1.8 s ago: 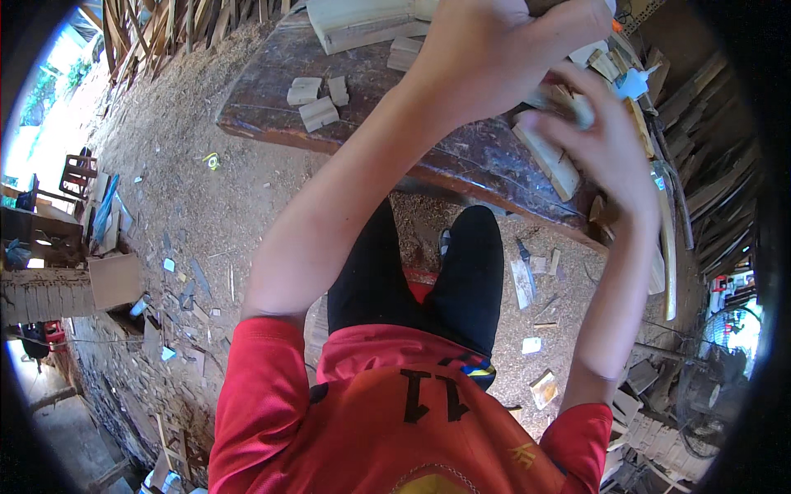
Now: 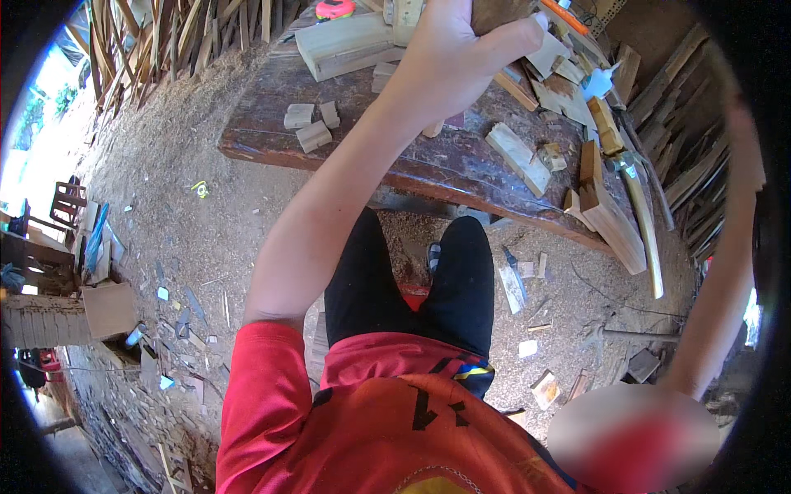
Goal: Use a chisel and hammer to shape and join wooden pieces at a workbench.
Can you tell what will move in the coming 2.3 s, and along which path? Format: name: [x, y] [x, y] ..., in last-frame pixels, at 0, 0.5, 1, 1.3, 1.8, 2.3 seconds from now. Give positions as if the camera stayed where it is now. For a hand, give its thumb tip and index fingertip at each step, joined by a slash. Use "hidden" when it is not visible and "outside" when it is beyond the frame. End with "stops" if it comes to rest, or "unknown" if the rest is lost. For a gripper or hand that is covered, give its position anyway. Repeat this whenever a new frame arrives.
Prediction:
wooden-handled chisel: [494, 17] [493, 18] [415, 6] [440, 3] outside outside
long pale wooden plank: hidden [644, 34] [556, 101] [540, 96] stops
left hand: [546, 27]/[542, 18] [534, 23]/[527, 15] outside [480, 8]/[478, 17] outside/[464, 5] [513, 19]/[501, 29]

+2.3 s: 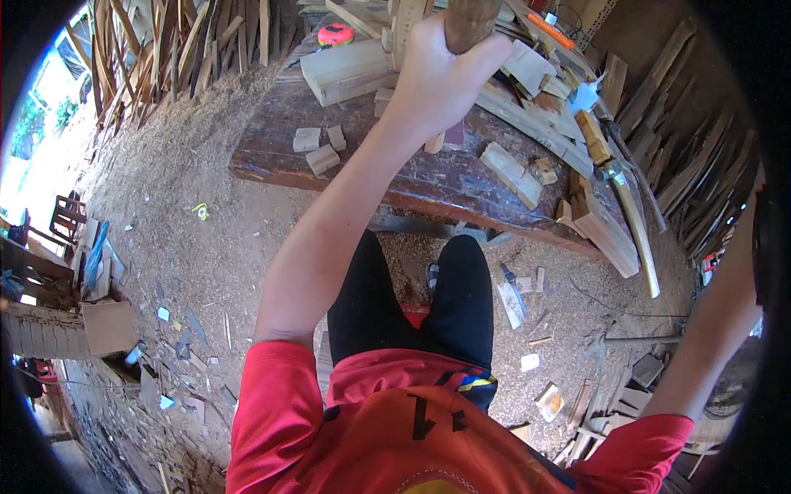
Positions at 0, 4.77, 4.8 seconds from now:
wooden-handled chisel: [468, 27] [409, 45] [404, 44]
wide thick wooden block: hidden [535, 64] [527, 85]
left hand: [501, 46]/[491, 55] [457, 40]/[452, 51] [454, 37]/[449, 49]
right hand: outside [551, 79]/[559, 40] [535, 97]/[544, 57]

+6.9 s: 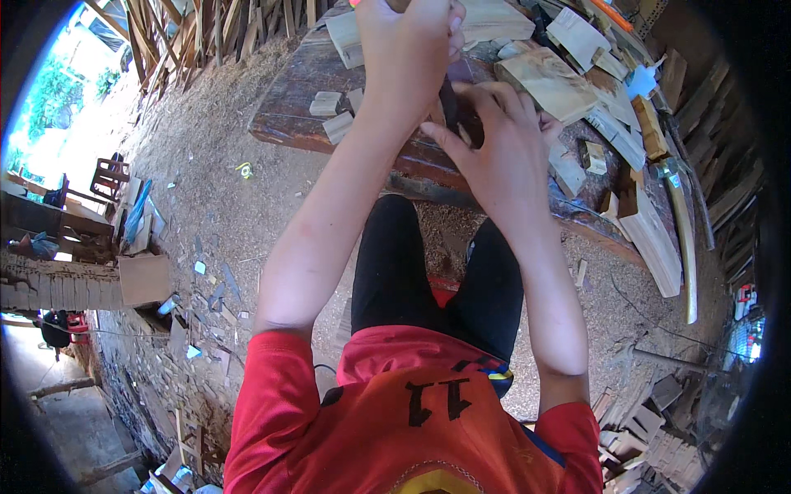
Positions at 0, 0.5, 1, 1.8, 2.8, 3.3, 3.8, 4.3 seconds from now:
wooden-handled chisel: [442, 84] outside [456, 33] [438, 13] [467, 54] [340, 2] [352, 27] [364, 54]
small curved wooden workpiece: [455, 126] [441, 81] [497, 128] [508, 120] [530, 140] [506, 122] [435, 106] [494, 116]
small tan wood offcut: hidden hidden hidden [475, 153] [475, 153] [475, 153] [425, 136] [431, 136]
left hand: outside outside [512, 64]/[495, 47] [524, 58]/[532, 43] [519, 95]/[520, 65] outside outside outside
right hand: [440, 126]/[467, 100] [447, 111]/[473, 87] [495, 123]/[511, 111] [540, 150]/[548, 138] [521, 170]/[545, 115] [485, 152]/[500, 117] [442, 131]/[454, 90] [498, 123]/[511, 71]

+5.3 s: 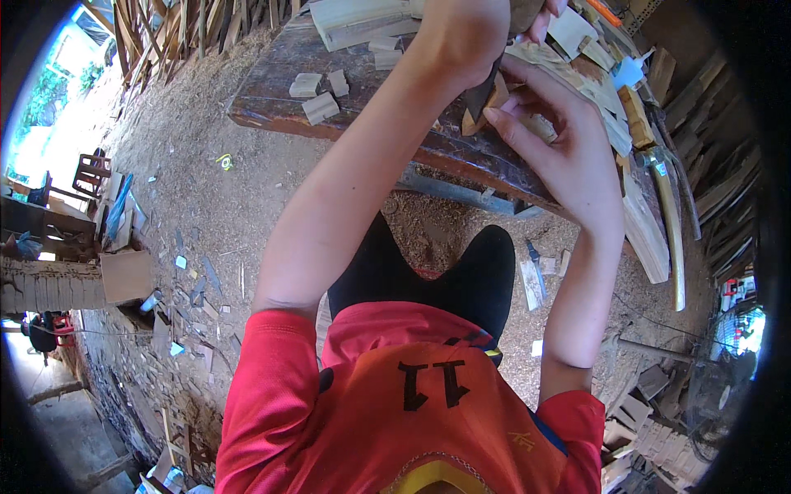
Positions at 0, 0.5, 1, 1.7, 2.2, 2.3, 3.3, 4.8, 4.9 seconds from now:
wooden-handled chisel: [504, 43] [510, 32] [510, 35] [510, 22] [532, 31] [530, 28] [553, 18] [544, 27] [538, 28]
small curved wooden workpiece: [489, 104] [487, 104] [487, 104] [493, 96] [494, 108] [492, 108] [493, 119] [501, 116] [502, 120]
right hand: [497, 120]/[497, 64] [499, 116]/[495, 59] [498, 116]/[495, 61] [511, 118]/[502, 64] [507, 121]/[503, 78] [506, 120]/[502, 74] [507, 124]/[509, 78] [511, 129]/[512, 79] [514, 127]/[514, 80]

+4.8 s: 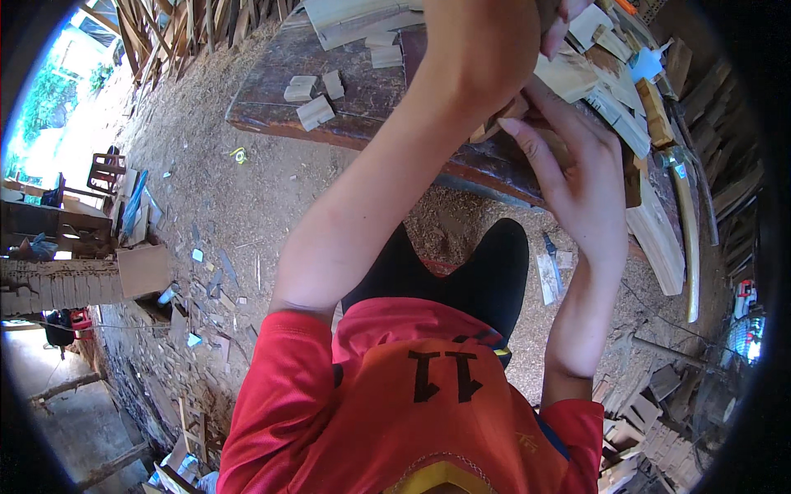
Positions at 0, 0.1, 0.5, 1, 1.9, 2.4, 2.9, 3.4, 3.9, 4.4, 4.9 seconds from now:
wooden-handled chisel: [546, 17] [538, 19] [572, 24] [587, 27] [621, 38] [426, 9] [588, 163] [553, 193] [549, 156] [536, 190] [528, 203]
small curved wooden workpiece: [504, 117] [506, 121] hidden hidden hidden [584, 103] [570, 50] outside outside [523, 0] outside
right hand: [516, 131]/[516, 76] [520, 130]/[519, 77] [530, 133]/[526, 75] [532, 139]/[537, 87] [533, 139]/[541, 87] [573, 142]/[625, 109] [572, 174]/[638, 119] [628, 206]/[637, 198] [532, 247]/[555, 184] [505, 253]/[521, 201] [501, 264]/[514, 209]

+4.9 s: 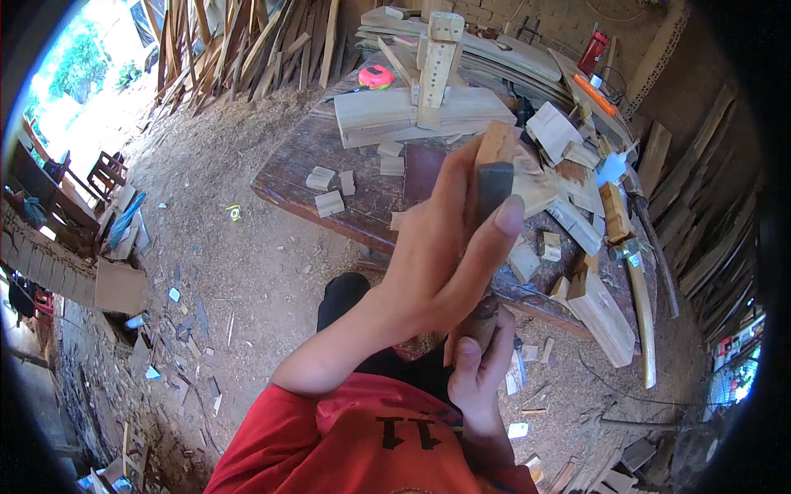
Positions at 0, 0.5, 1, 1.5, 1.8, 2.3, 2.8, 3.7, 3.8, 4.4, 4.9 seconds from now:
wooden-handled chisel: [487, 296] [484, 299] [486, 291] [482, 298] [487, 298] [487, 305] [493, 314] [483, 306] [486, 305] [487, 309] [485, 317]
small curved wooden workpiece: [493, 151] [505, 162] [470, 203] [493, 167] [494, 171] [506, 181] [527, 200] [482, 195] [488, 200] [487, 192] [510, 210]
left hand: [510, 205]/[492, 151] [505, 216]/[494, 164] [500, 208]/[485, 205] [483, 195]/[497, 171] [501, 202]/[500, 165] [516, 228]/[510, 173] [526, 242]/[516, 204] [503, 230]/[483, 205] [503, 230]/[482, 212] [501, 233]/[491, 201] [517, 244]/[497, 230]
right hand: [461, 342]/[476, 301] [457, 344]/[473, 306] [456, 337]/[479, 303] [456, 343]/[473, 306] [464, 334]/[483, 299] [457, 345]/[477, 306] [451, 349]/[484, 312] [450, 348]/[475, 308] [452, 348]/[478, 309] [455, 351]/[481, 309] [449, 354]/[475, 319]

